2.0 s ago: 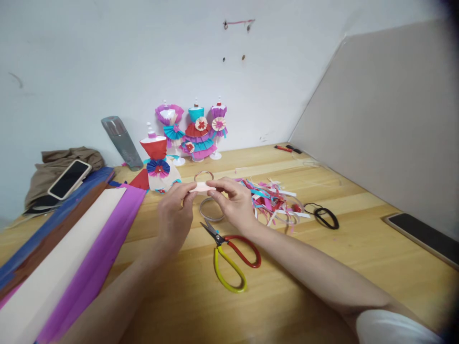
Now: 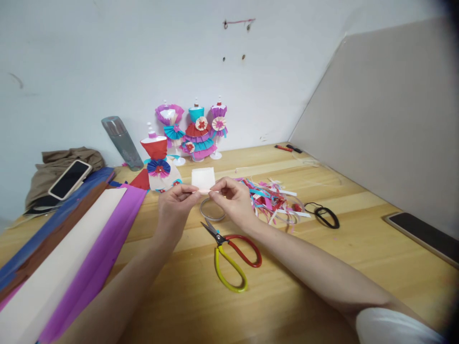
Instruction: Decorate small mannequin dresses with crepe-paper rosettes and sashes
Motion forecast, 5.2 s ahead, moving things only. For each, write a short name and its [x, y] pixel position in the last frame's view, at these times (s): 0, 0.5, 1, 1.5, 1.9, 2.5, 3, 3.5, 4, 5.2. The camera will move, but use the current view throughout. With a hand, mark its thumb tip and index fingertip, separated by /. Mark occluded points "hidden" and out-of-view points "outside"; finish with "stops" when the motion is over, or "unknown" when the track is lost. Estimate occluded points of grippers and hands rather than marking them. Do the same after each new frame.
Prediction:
small cream crepe-paper piece: [203, 181] [204, 178] [201, 177] [200, 181] [201, 184] [202, 183] [209, 191] [207, 189] [207, 190] [212, 199]
left hand: [204, 192]/[198, 191] [203, 192]/[199, 191] [195, 191]/[201, 185] [194, 192]/[203, 187] [193, 191]/[201, 190] [194, 190]/[201, 191] [199, 192]/[205, 194] [198, 191]/[204, 193] [196, 191]/[201, 191] [204, 197]/[210, 201]
right hand: [210, 193]/[213, 193] [210, 192]/[212, 191] [209, 192]/[204, 188] [210, 192]/[204, 190] [210, 191]/[205, 187] [208, 195]/[209, 188] [205, 200]/[206, 190] [212, 190]/[212, 184] [215, 190]/[213, 185] [204, 201]/[216, 202]

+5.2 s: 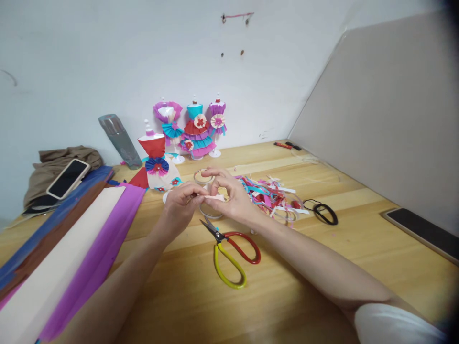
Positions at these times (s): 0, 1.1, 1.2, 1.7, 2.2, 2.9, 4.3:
small cream crepe-paper piece: [211, 197] [201, 185] [201, 186] [202, 184] [205, 179] stops
left hand: [203, 195]/[209, 199] [193, 187]/[200, 189] [194, 188]/[200, 189] [194, 188]/[201, 190] [196, 188]/[201, 186] [198, 190]/[197, 187] [196, 190]/[200, 182]
right hand: [203, 199]/[215, 200] [203, 194]/[205, 187] [203, 194]/[206, 188] [205, 193]/[208, 189] [209, 190]/[208, 190] [207, 190]/[210, 189] [209, 189]/[213, 188]

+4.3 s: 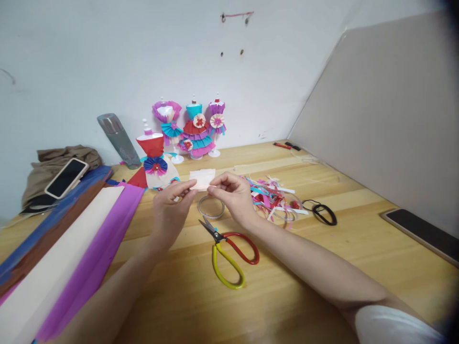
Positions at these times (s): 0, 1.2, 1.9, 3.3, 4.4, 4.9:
right hand: [207, 189]/[212, 188] [209, 187]/[204, 187] [207, 187]/[207, 185] [207, 187]/[202, 183] [207, 189]/[204, 189] [208, 186]/[207, 187]

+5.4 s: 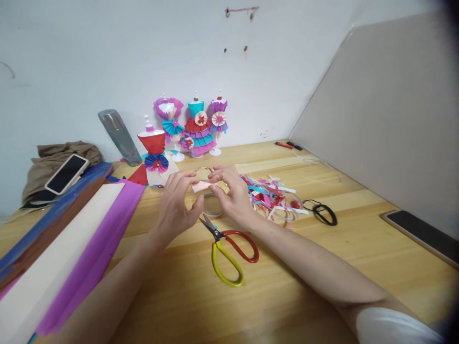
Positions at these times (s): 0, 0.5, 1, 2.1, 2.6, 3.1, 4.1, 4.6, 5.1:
right hand: [212, 184]/[211, 185] [207, 188]/[207, 191] [207, 188]/[206, 190] [205, 189]/[205, 188] [203, 194]/[203, 181] [209, 187]/[211, 189] stops

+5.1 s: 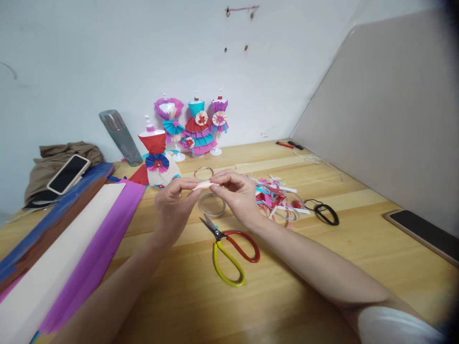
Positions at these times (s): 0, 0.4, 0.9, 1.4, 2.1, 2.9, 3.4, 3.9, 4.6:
left hand: [201, 188]/[198, 189] [202, 192]/[198, 196] [203, 195]/[199, 184] [206, 193]/[204, 203] [203, 193]/[202, 202] [199, 189]/[201, 194] [205, 193]/[208, 195] [194, 188]/[200, 189] [197, 190]/[204, 192]
right hand: [211, 186]/[213, 186] [209, 188]/[212, 188] [210, 191]/[207, 182] [207, 192]/[205, 187] [202, 196]/[208, 192] [205, 189]/[203, 185] [204, 192]/[211, 192] [205, 193]/[202, 175] [198, 196]/[202, 193]

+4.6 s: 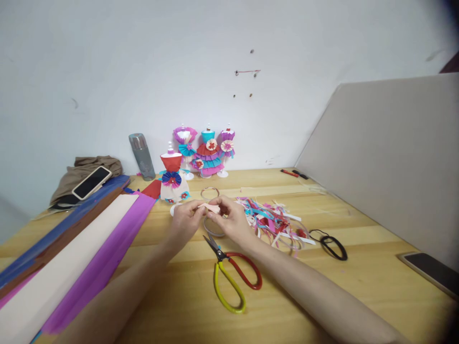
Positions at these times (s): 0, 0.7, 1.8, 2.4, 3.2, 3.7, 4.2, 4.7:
small cream crepe-paper piece: [211, 207] [215, 207] [213, 204] [218, 205] [222, 208] [218, 208] [216, 208] [214, 221]
left hand: [204, 206]/[210, 209] [206, 209]/[211, 208] [204, 208]/[209, 204] [210, 213]/[213, 211] [218, 218]/[220, 224] [211, 217]/[215, 221] [211, 215]/[215, 223] [208, 227]/[203, 243]
right hand: [205, 211]/[209, 209] [209, 208]/[211, 209] [204, 212]/[209, 206] [209, 210]/[214, 210] [209, 213]/[217, 214] [206, 213]/[212, 213] [209, 215]/[209, 209] [213, 229]/[207, 226]

